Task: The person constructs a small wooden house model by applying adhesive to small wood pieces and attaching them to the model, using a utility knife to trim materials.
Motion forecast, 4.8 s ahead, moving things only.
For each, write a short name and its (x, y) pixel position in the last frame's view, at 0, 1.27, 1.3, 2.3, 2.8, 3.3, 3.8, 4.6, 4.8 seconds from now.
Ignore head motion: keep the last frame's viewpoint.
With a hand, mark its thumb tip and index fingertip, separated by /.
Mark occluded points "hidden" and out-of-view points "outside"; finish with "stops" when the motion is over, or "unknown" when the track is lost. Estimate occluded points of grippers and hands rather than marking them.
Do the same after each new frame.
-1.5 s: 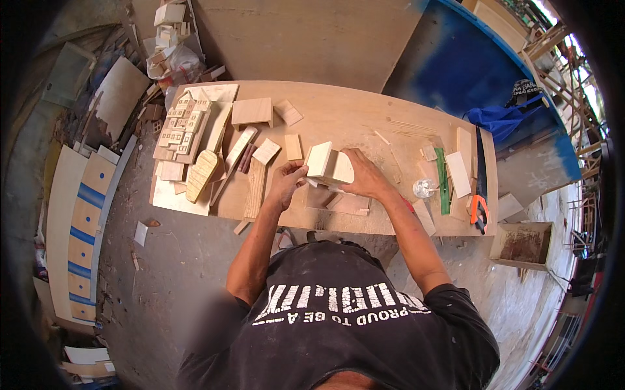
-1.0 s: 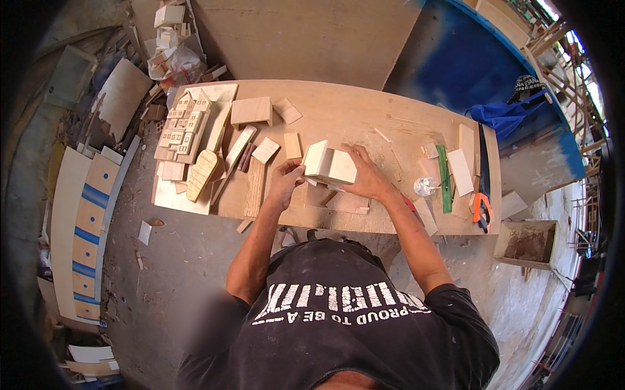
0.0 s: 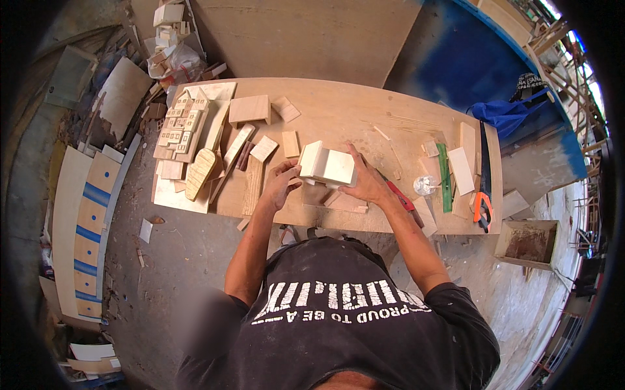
red utility knife: (397, 193) (397, 193) (397, 193) (397, 193) (397, 193) (387, 182) (388, 144) (395, 154) (395, 154)
long thin wooden stick: hidden (407, 203) (407, 203) (407, 203) (407, 203) (407, 203) (407, 203) (397, 192) (394, 190)
left hand: (298, 166)/(301, 162) (295, 252)/(295, 254) (294, 253)/(294, 256) (287, 240)/(287, 242) (300, 239)/(299, 240) (335, 254)/(333, 254) (345, 248)/(343, 250) (384, 215)/(382, 214) (383, 218)/(380, 216)
right hand: (343, 188)/(351, 141) (390, 157)/(387, 157) (391, 159)/(389, 159) (379, 152)/(381, 151) (397, 161)/(395, 159) (385, 193)/(388, 188) (386, 154)/(388, 152) (391, 213)/(392, 211) (391, 210)/(391, 208)

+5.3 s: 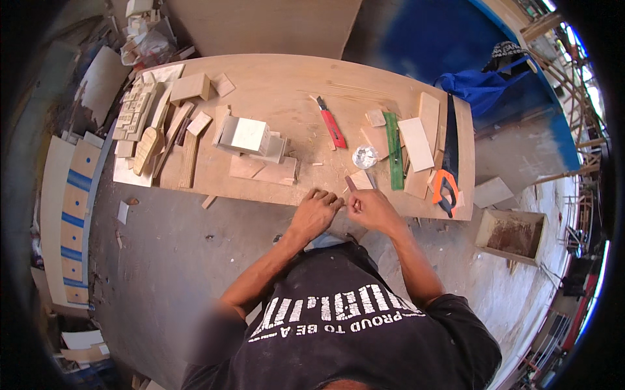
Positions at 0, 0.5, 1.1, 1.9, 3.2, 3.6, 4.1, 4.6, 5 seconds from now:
long thin wooden stick: (343, 204) (282, 224) (279, 210) (325, 170) (297, 194) (297, 194) (297, 194) (316, 192) (324, 180)
tiny wood sliver: (317, 164) (317, 164) (321, 160) (325, 155) (262, 134) (280, 143) (300, 154) (318, 164) (318, 164)
left hand: (333, 209)/(340, 199) (299, 218)/(300, 214) (283, 218)/(282, 214) (322, 161)/(322, 158) (253, 172)/(254, 166) (247, 176)/(248, 171) (271, 184)/(271, 182) (249, 184)/(251, 184) (216, 235)/(220, 238)
right hand: (351, 205)/(355, 204) (324, 202)/(328, 203) (315, 142)/(316, 141) (329, 158)/(328, 158) (266, 134)/(268, 131) (284, 144)/(285, 140) (297, 173)/(299, 170) (318, 193)/(318, 189) (280, 204)/(275, 187)

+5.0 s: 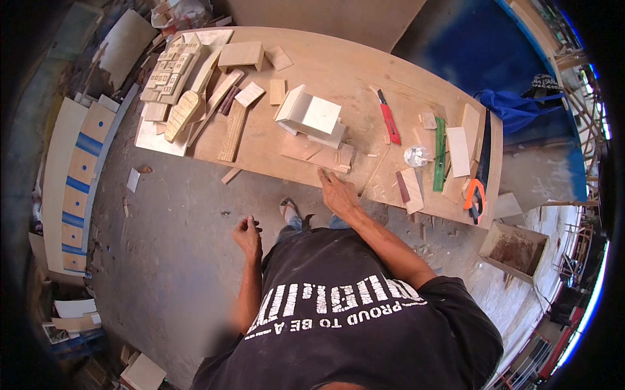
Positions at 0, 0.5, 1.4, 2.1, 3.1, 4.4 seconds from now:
red utility knife: (389, 118) (389, 118) (389, 104) (387, 105) (400, 115) (400, 115)
long thin wooden stick: (374, 172) (371, 180) (351, 175) (358, 173) (365, 166) (326, 195)
left hand: (251, 216)/(254, 218) (247, 196)/(251, 200) (357, 208)/(354, 209) (361, 206)/(355, 211) (364, 202)/(357, 200) (323, 240)/(319, 237)
right hand: (327, 190)/(323, 172) (373, 178)/(374, 172) (393, 116)/(398, 109) (381, 126)/(383, 126) (390, 164)/(385, 158) (360, 135)/(359, 133)

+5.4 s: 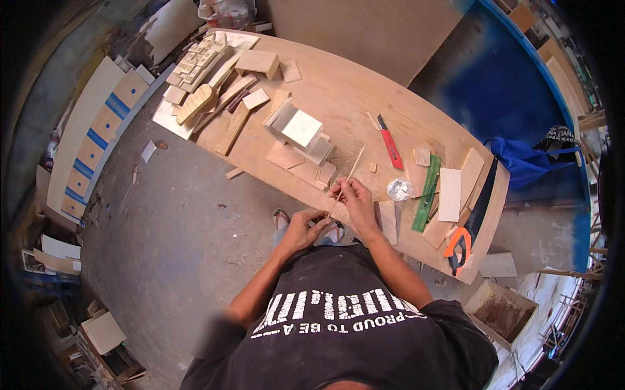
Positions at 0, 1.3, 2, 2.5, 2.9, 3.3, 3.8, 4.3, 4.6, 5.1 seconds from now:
small wooden house model: (300, 131) (300, 124) (314, 118) (296, 124) (313, 131) (348, 144) (359, 145) (331, 128) (330, 120) (311, 104)
long thin wooden stick: (346, 182) hidden hidden (345, 127) (363, 142) (343, 171) (316, 208) (290, 188) (324, 169) hidden
left hand: (328, 222)/(325, 214) (257, 184)/(262, 181) (257, 141)/(301, 120) (242, 137)/(282, 118) (267, 149)/(283, 118) (324, 164)/(309, 134) (33, 247)/(28, 261) (33, 201)/(28, 233) (208, 101)/(223, 94) (271, 115)/(302, 116)
right hand: (345, 182)/(338, 180) (307, 142)/(324, 111) (351, 137)/(334, 115) (333, 142)/(321, 128) (342, 146)/(328, 142) (370, 182)/(349, 172) (383, 191)/(352, 166) (350, 173)/(327, 156) (324, 153)/(321, 148) (287, 132)/(330, 136)

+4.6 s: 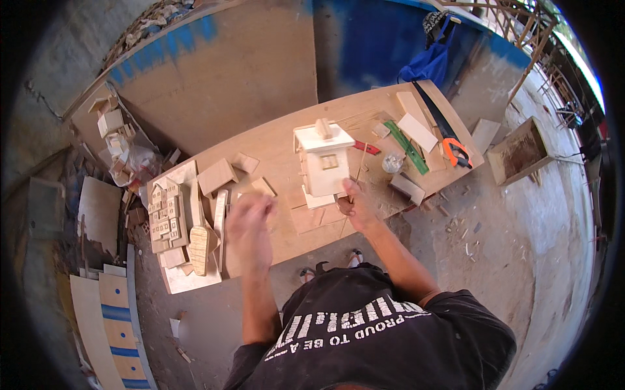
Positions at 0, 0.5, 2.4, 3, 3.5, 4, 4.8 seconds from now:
small wooden house model: (323, 161) (303, 164) (325, 170) (319, 174) (315, 176) (320, 177) (319, 179)
long thin wooden stick: (353, 191) hidden (354, 215) (348, 207) (348, 199) (351, 205) (351, 209)
left hand: (256, 213)/(260, 199) (288, 193)/(301, 178) (332, 189)/(306, 187) (321, 189)/(305, 200) (319, 187)/(308, 202) (323, 189)/(308, 204) (323, 195)/(307, 205)
right hand: (346, 181)/(336, 183) (312, 192)/(334, 171) (348, 187)/(342, 191) (336, 185)/(337, 191) (334, 182)/(335, 188) (337, 185)/(338, 191) (336, 189)/(336, 196)

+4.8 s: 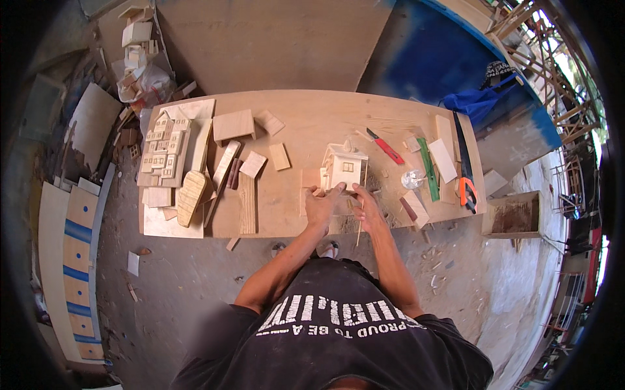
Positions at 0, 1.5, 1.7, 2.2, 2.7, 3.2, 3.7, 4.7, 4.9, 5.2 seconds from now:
long thin wooden stick: (362, 210) (377, 193) (377, 202) (388, 225) (367, 209) (383, 214) (390, 232) (443, 202) (441, 185) (436, 174)
left hand: (341, 186)/(317, 188) (405, 252)/(415, 266) (508, 352)/(505, 381) (378, 246)/(377, 244) (346, 214)/(345, 208) (376, 198)/(375, 195) (352, 225)/(353, 225) (373, 201)/(376, 198) (383, 194)/(383, 189) (386, 197)/(382, 189)
right hand: (356, 185)/(351, 191) (378, 203)/(372, 203) (376, 211)/(373, 211) (388, 219)/(386, 216) (363, 202)/(360, 201) (388, 219)/(385, 223) (413, 236)/(411, 240) (469, 187)/(466, 193) (468, 173)/(465, 178) (456, 162)/(453, 167)

